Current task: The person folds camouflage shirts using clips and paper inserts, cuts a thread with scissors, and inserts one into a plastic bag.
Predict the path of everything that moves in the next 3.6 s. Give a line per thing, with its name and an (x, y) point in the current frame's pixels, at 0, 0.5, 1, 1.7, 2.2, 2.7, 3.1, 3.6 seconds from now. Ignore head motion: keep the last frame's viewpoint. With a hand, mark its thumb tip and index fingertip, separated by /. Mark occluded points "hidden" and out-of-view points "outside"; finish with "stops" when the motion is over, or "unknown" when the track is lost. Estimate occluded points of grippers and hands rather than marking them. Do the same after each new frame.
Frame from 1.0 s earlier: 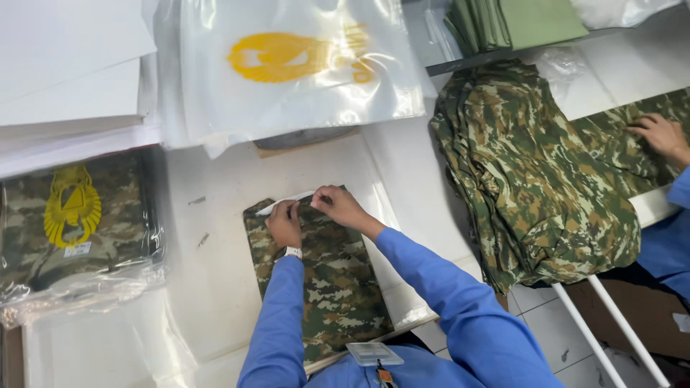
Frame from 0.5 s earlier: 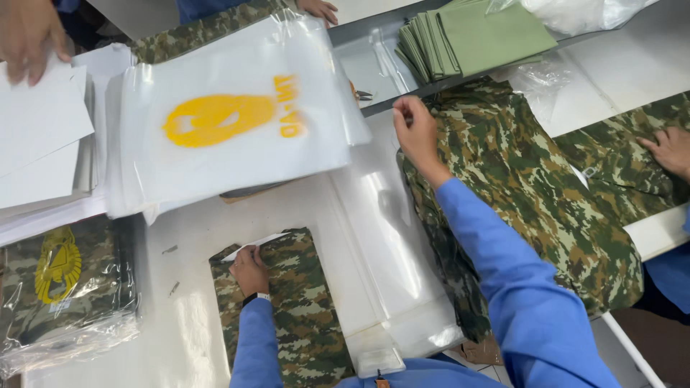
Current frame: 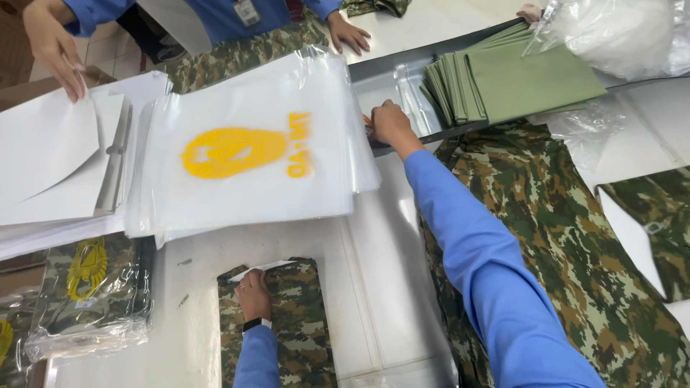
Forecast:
thread scissors with orange ribbon: (370, 127) (401, 107) (322, 301) (306, 297) (269, 281) (255, 283) (254, 282) (332, 264)
left hand: (263, 275)/(261, 275) (262, 277)/(260, 278) (255, 277)/(256, 280) (248, 281)/(247, 282) (244, 283)/(245, 285) (244, 286)/(245, 287) (248, 285)/(249, 287) (170, 331)/(173, 330)
right hand: (377, 131)/(378, 125) (410, 119)/(405, 117) (324, 314)/(322, 306) (316, 292)/(310, 290) (271, 287)/(282, 276) (260, 289)/(269, 282) (258, 286)/(269, 280) (339, 258)/(338, 263)

